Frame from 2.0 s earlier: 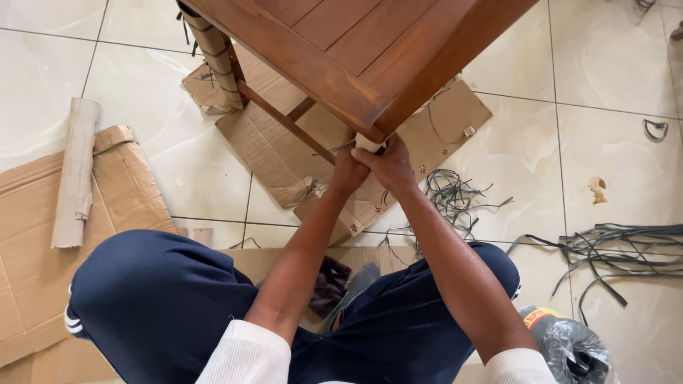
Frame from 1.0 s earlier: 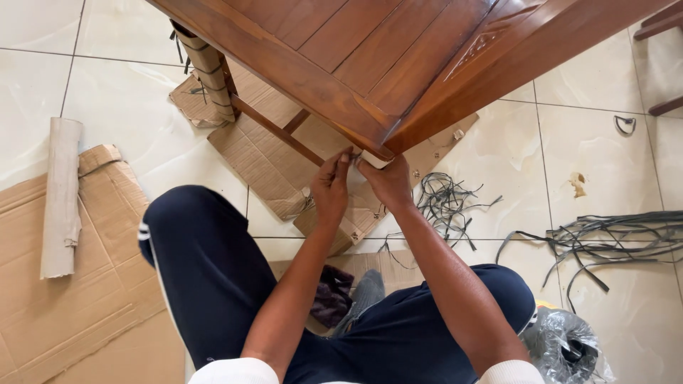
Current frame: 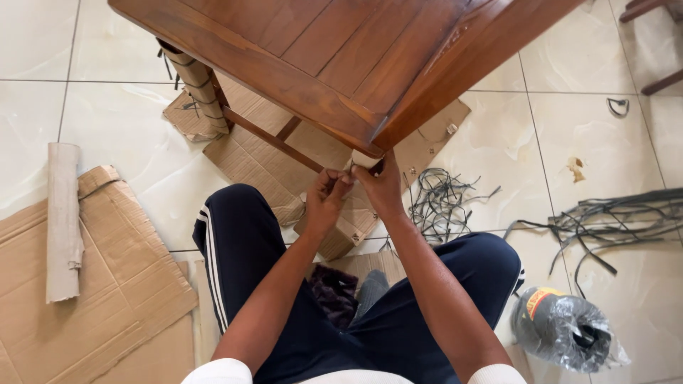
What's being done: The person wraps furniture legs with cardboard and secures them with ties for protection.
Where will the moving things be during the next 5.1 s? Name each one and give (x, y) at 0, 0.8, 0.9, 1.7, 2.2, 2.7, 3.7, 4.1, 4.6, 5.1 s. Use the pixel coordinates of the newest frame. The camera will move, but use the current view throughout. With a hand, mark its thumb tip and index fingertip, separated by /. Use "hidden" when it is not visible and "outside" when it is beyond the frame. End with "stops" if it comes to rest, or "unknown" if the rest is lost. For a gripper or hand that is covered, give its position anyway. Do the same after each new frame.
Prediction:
left hand: (344, 178)/(346, 178) (353, 182)/(356, 183) (352, 182)/(356, 183) (356, 188)/(357, 184) (349, 186)/(352, 177) (348, 182)/(348, 178) (344, 166)/(355, 173) (348, 182)/(353, 168) (344, 177)/(343, 171) (345, 184)/(344, 180)
right hand: (357, 167)/(368, 145) (365, 187)/(362, 184) (360, 190)/(358, 188) (355, 175)/(363, 174) (360, 174)/(361, 172) (362, 182)/(358, 172) (364, 176)/(368, 172) (361, 178)/(361, 173) (373, 175)/(375, 170) (378, 161)/(380, 160)

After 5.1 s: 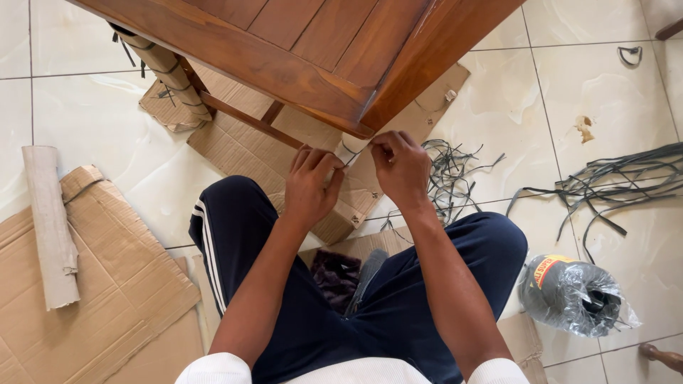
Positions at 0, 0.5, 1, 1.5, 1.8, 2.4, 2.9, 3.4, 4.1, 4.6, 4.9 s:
left hand: (339, 171)/(338, 167) (342, 169)/(341, 169) (338, 167)/(337, 165) (343, 173)/(343, 168) (350, 178)/(350, 172) (346, 163)/(357, 150) (355, 157)/(358, 152) (353, 158)/(360, 149) (351, 161)/(357, 153) stops
right hand: (373, 145)/(375, 143) (375, 143)/(377, 138) (377, 144)/(377, 140) (368, 162)/(364, 158) (362, 163)/(359, 154) (365, 164)/(364, 156) (372, 163)/(367, 154) (368, 162)/(369, 155) (364, 166)/(365, 159) (364, 165)/(368, 157) (366, 161)/(374, 157)

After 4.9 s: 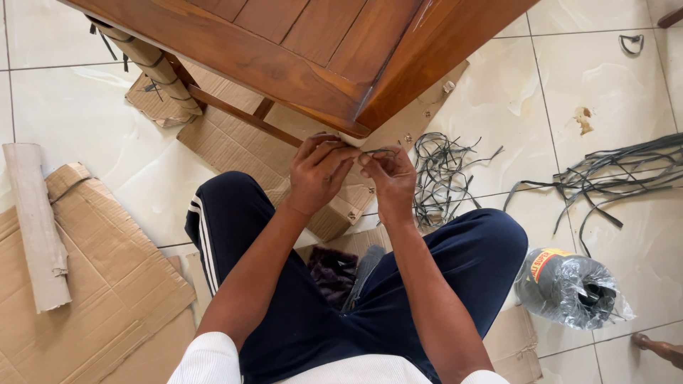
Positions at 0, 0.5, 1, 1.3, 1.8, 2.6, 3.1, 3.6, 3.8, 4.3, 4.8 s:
black plastic tie strip: (368, 151) (363, 149) (359, 149) (360, 146) (357, 149) (353, 150) (356, 149) (360, 153) (359, 153) (361, 151) (362, 146)
left hand: (353, 155)/(354, 150) (352, 154)/(354, 149) (353, 155)/(355, 149) (352, 154)/(354, 147) (343, 154)/(341, 146) (344, 147)/(341, 146) (345, 147)/(341, 146) (357, 160)/(356, 157) (357, 159)/(358, 158) (360, 156)/(361, 158) (382, 200)/(378, 197)
right hand: (366, 158)/(375, 154) (366, 156)/(368, 152) (366, 159)/(366, 151) (362, 163)/(362, 154) (359, 163)/(359, 156) (359, 161)/(363, 157) (363, 163)/(366, 165) (361, 174)/(364, 175) (360, 176)/(364, 178) (359, 180)/(364, 180) (389, 203)/(393, 199)

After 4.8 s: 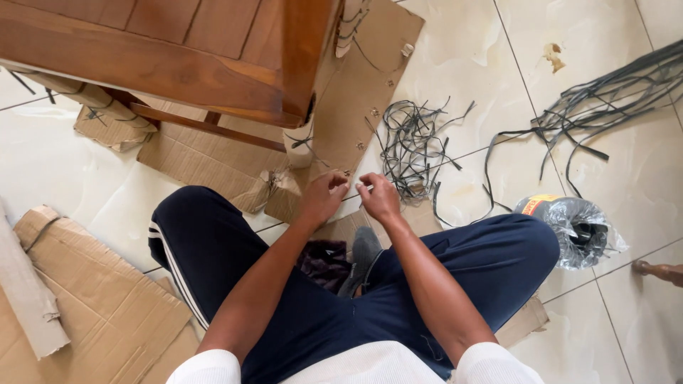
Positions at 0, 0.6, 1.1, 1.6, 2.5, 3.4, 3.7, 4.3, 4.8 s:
black plastic tie strip: hidden (365, 187) (351, 192) (347, 192) (358, 173) (270, 109) (290, 122) (294, 156) (303, 155)
left hand: (347, 185)/(344, 182) (347, 198)/(342, 194) (343, 202)/(338, 197) (342, 200)/(335, 193) (354, 187)/(357, 190) (268, 120)/(260, 96) (275, 130)/(273, 126) (291, 155)/(294, 157) (306, 158)/(309, 165)
right hand: (358, 185)/(362, 180) (381, 185)/(385, 177) (357, 190)/(361, 183) (356, 189)/(360, 180) (363, 171)/(359, 174) (330, 115)/(315, 95) (322, 115)/(316, 97) (331, 140)/(332, 145) (311, 170)/(309, 173)

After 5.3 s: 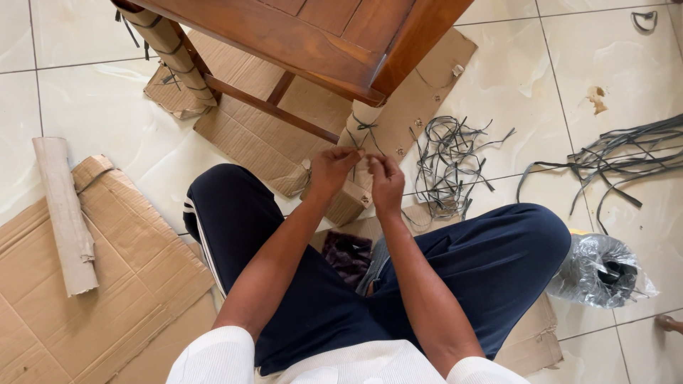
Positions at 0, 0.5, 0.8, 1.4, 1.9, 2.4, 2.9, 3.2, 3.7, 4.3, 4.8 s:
left hand: (360, 152)/(360, 155) (356, 159)/(358, 156) (351, 158)/(353, 153) (347, 153)/(343, 152) (341, 141)/(350, 145) (348, 143)/(352, 146) (353, 156)/(354, 142) (350, 154)/(346, 150) (346, 159)/(340, 145) (350, 141)/(343, 141) (349, 136)/(345, 135)
right hand: (374, 159)/(368, 159) (360, 146)/(362, 147) (361, 148)/(362, 150) (358, 154)/(354, 148) (359, 151)/(360, 148) stops

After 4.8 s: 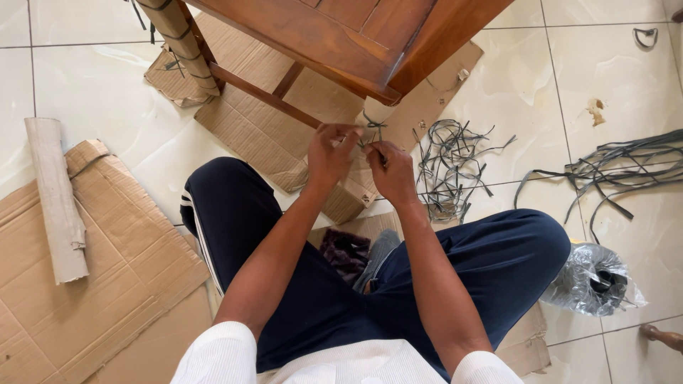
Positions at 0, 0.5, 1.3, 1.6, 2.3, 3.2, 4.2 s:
left hand: (359, 136)/(355, 134) (357, 144)/(362, 152) (353, 146)/(357, 152) (352, 147)/(356, 154) (343, 148)/(346, 153) (350, 144)/(350, 149) (333, 127)/(334, 134)
right hand: (372, 150)/(367, 148) (372, 147)/(373, 152) (364, 147)/(368, 147) (361, 147)/(364, 146) (367, 151)/(364, 150) (366, 156)/(369, 147) (383, 136)/(386, 131)

